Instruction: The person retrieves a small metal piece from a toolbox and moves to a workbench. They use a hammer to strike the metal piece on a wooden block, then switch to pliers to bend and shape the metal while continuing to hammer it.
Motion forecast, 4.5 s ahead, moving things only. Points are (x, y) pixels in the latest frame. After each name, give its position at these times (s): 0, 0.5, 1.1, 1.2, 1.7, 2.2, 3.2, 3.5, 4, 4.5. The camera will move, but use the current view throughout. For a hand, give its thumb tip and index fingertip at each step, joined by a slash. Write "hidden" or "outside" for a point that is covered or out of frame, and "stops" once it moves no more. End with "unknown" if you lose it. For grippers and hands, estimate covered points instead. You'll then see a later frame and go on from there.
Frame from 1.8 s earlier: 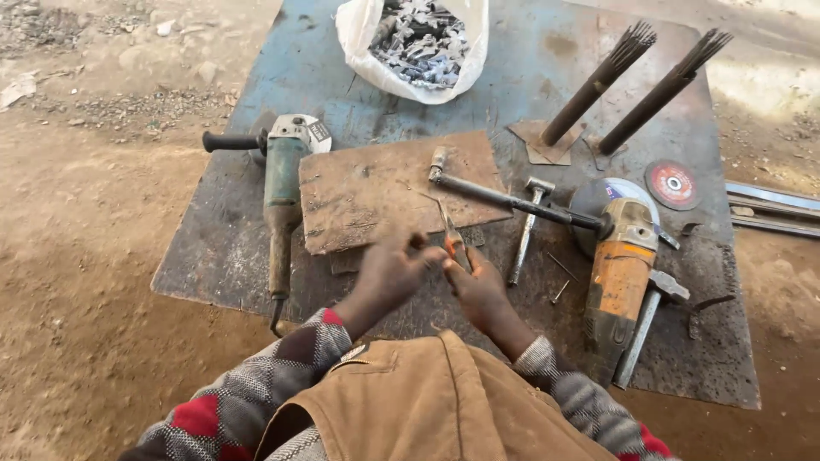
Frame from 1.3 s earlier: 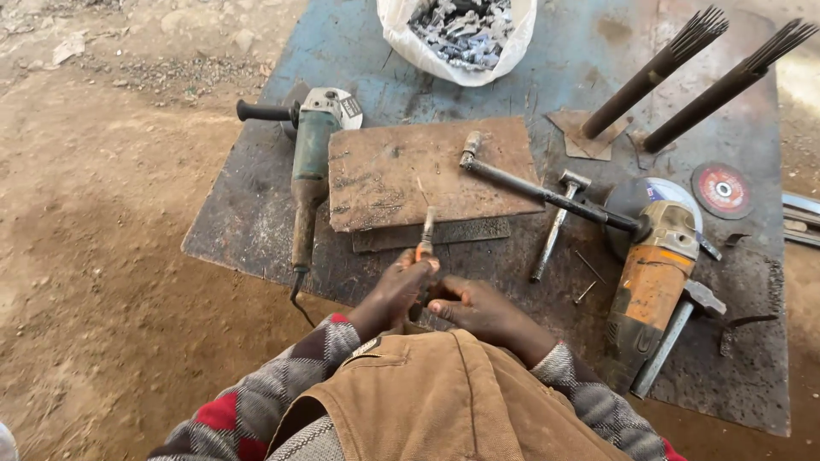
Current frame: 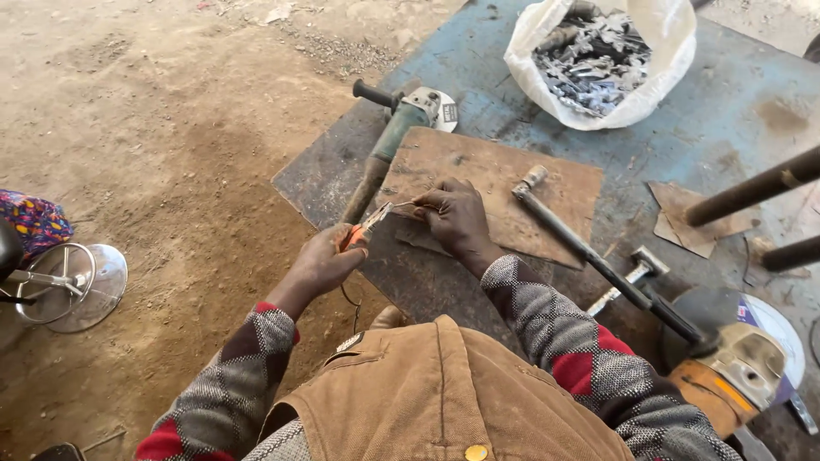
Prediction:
orange-handled pliers: (360, 232) (343, 204) (343, 193) (346, 196) (348, 206) (347, 202) (345, 202) (347, 197) (345, 196) (361, 204)
hammer with long metal handle: (571, 238) (571, 238) (571, 238) (571, 238) (571, 238) (571, 238) (571, 238) (557, 236) (429, 217) (431, 156)
thin bent metal rod: (405, 204) (385, 182) (388, 184) (390, 183) (387, 180) (379, 175) (386, 180) (385, 177) (384, 176) (398, 185)
left hand: (365, 252)/(360, 247) (336, 215)/(340, 207) (330, 203)/(341, 197) (324, 213)/(337, 210) (326, 224)/(359, 210) (334, 216)/(361, 196) (343, 216)/(345, 225) (346, 207)/(346, 214) (339, 205)/(342, 214) (356, 215)/(363, 224)
right hand: (417, 209)/(417, 204) (396, 186)/(386, 171) (402, 186)/(397, 179) (403, 185)/(399, 177) (399, 182)/(396, 176) (387, 175)/(391, 167) (415, 187)/(410, 171) (535, 235)/(564, 233) (426, 223)/(429, 228) (414, 167)/(441, 139)

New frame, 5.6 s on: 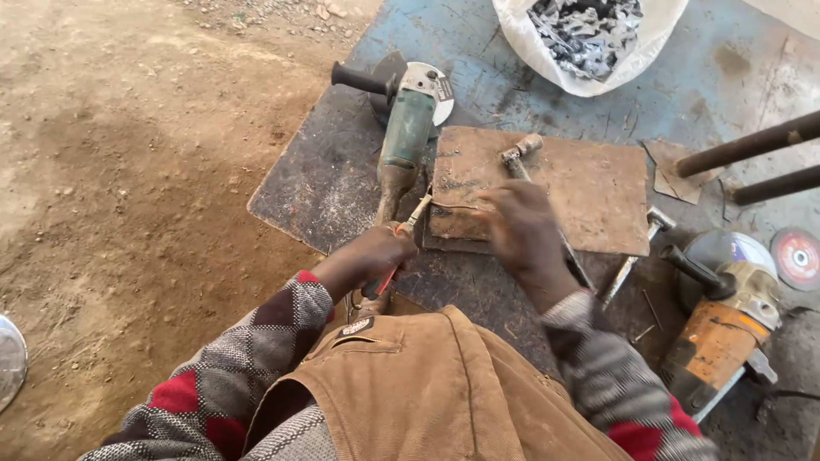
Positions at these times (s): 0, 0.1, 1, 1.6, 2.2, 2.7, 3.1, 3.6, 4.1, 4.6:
orange-handled pliers: (405, 232) (409, 230) (412, 231) (410, 227) (415, 222) (416, 222) (416, 219) (410, 218) (409, 229) (398, 256)
hammer with long metal handle: (545, 215) (545, 215) (545, 215) (525, 241) (510, 235) (494, 242) (515, 236) (512, 231) (517, 251) (550, 239)
thin bent metal rod: (455, 206) (453, 206) (452, 200) (453, 202) (457, 198) (454, 199) (455, 201) (450, 201) (455, 202) (396, 237)
left hand: (407, 239)/(408, 251) (415, 250)/(411, 257) (425, 247)/(417, 249) (418, 242)/(412, 245) (417, 227)/(417, 241) (423, 230)/(416, 241) (420, 226)/(414, 237) (414, 235)/(413, 245) (418, 239)/(410, 240) (396, 269)/(390, 261)
right hand: (476, 213)/(480, 200) (453, 209)/(459, 205) (456, 199)/(460, 192) (531, 266)/(531, 258) (515, 255)/(512, 273) (508, 265)/(507, 261) (516, 255)/(520, 254) (526, 251)/(521, 235) (529, 272)/(520, 268) (549, 255)/(554, 246)

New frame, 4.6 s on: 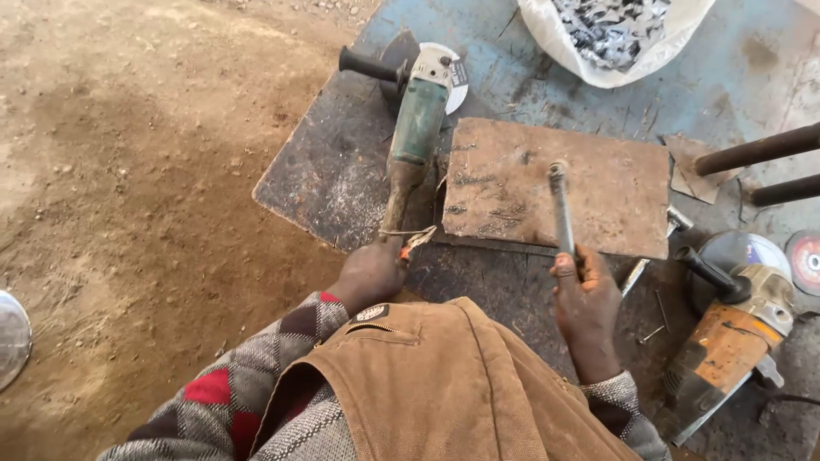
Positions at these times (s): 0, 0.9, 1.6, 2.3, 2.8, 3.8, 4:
orange-handled pliers: (406, 251) (455, 245) (418, 228) (427, 240) stops
hammer with long metal handle: (565, 238) (612, 200) stops
thin bent metal rod: (405, 232) (494, 236) (495, 206) (489, 218) stops
left hand: (404, 265)/(398, 255) (442, 259)/(446, 231) (416, 252)/(421, 240) (430, 268)/(428, 262) (431, 264)/(426, 261) (439, 261)/(428, 258) (436, 263)/(421, 262)
right hand: (563, 254)/(568, 246) (495, 209)/(494, 198) (509, 210)/(517, 213) (497, 214)/(503, 219) stops

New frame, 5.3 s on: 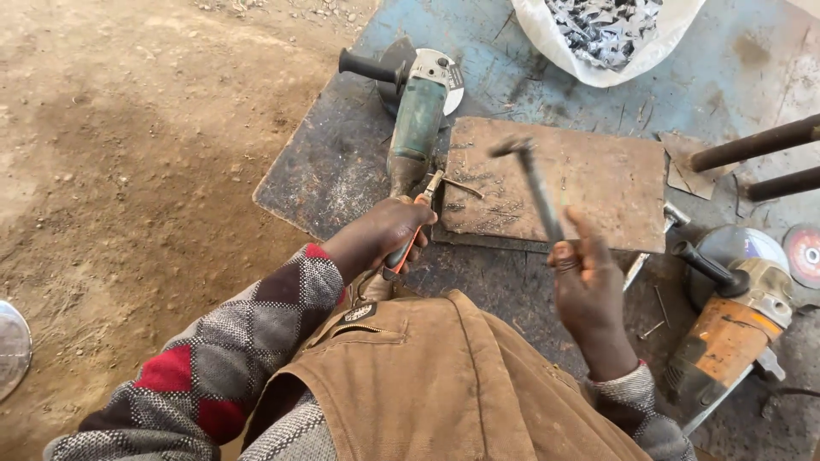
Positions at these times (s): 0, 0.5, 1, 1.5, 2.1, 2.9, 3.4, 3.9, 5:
orange-handled pliers: (418, 214) (422, 214) (421, 223) (399, 239) (417, 238) (411, 225) (415, 225) (419, 228) (414, 219)
hammer with long metal handle: (548, 220) (546, 225) (547, 229) (544, 236) (593, 216) (593, 216) (593, 216) (593, 216) (590, 229)
thin bent metal rod: (463, 187) (464, 187) (468, 185) (435, 189) (468, 216) (455, 201) (451, 198) (456, 197) (452, 190)
left hand: (430, 221)/(424, 232) (429, 227)/(430, 229) (424, 239)/(417, 222) (398, 259)/(391, 232) (406, 258)/(415, 219) (409, 248)/(410, 231) (430, 237)/(412, 232) (420, 254)/(411, 239) (427, 245)/(421, 239)
right hand: (564, 243)/(574, 212) (556, 261)/(562, 225) (563, 259)/(561, 232) (553, 263)/(555, 240) (488, 202)/(481, 195) (474, 206)/(467, 203) (475, 204)/(467, 200) (481, 203)/(473, 198) (597, 244)/(579, 240)

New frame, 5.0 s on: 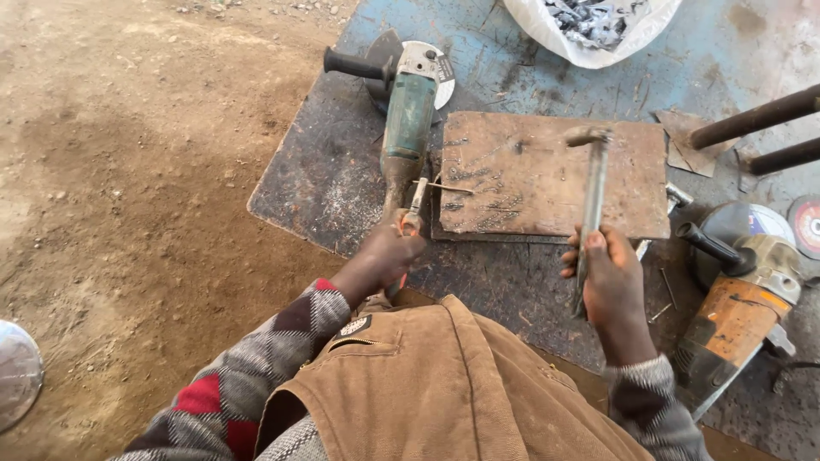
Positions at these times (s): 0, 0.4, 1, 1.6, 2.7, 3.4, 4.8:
orange-handled pliers: (411, 220) (415, 217) (417, 208) (413, 227) (413, 223) (398, 243) (444, 200)
hammer with long metal handle: (592, 220) (527, 241) (531, 222) (525, 236) (516, 231) (545, 233) (577, 206)
thin bent metal rod: (448, 188) (452, 186) (455, 183) (449, 192) (447, 187) (450, 216) (519, 191)
left hand: (426, 246)/(421, 240) (419, 242)/(417, 240) (410, 242)/(411, 241) (416, 252)/(420, 235) (420, 237)/(420, 244) (393, 262)/(394, 233) (456, 219)/(444, 190)
right hand: (600, 236)/(581, 231) (545, 255)/(528, 247) (544, 233)/(530, 268) (544, 253)/(529, 238) (526, 259)/(521, 234) (552, 256)/(550, 235) (537, 194)/(542, 184)

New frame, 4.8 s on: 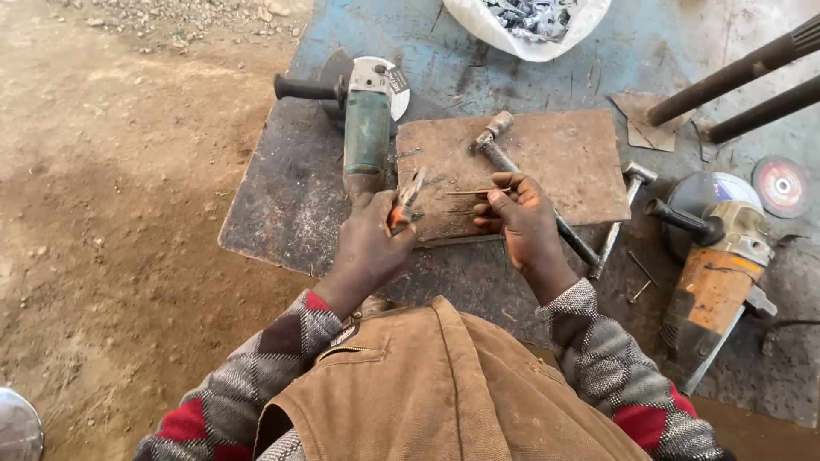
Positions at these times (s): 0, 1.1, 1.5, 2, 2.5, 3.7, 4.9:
orange-handled pliers: (401, 211) (398, 234) (565, 279) (619, 294) (686, 263) (615, 277) (615, 277)
hammer with long metal handle: (536, 201) (536, 201) (536, 201) (536, 201) (536, 201) (536, 201) (513, 242)
thin bent metal rod: (477, 192) (517, 227) (567, 253) (621, 280) (666, 304) hidden (418, 207)
left hand: (414, 229)/(401, 201) (396, 270)/(401, 219) (545, 343)/(591, 290) (510, 276)/(509, 254) (548, 274)/(541, 251) (589, 275)/(574, 261) (401, 220)/(398, 227)
right hand: (492, 193)/(498, 182) (540, 215)/(534, 216) (580, 267)/(554, 251) (637, 275)/(630, 279) (728, 239)/(707, 244) (659, 278)/(653, 279) (527, 257)/(510, 254)

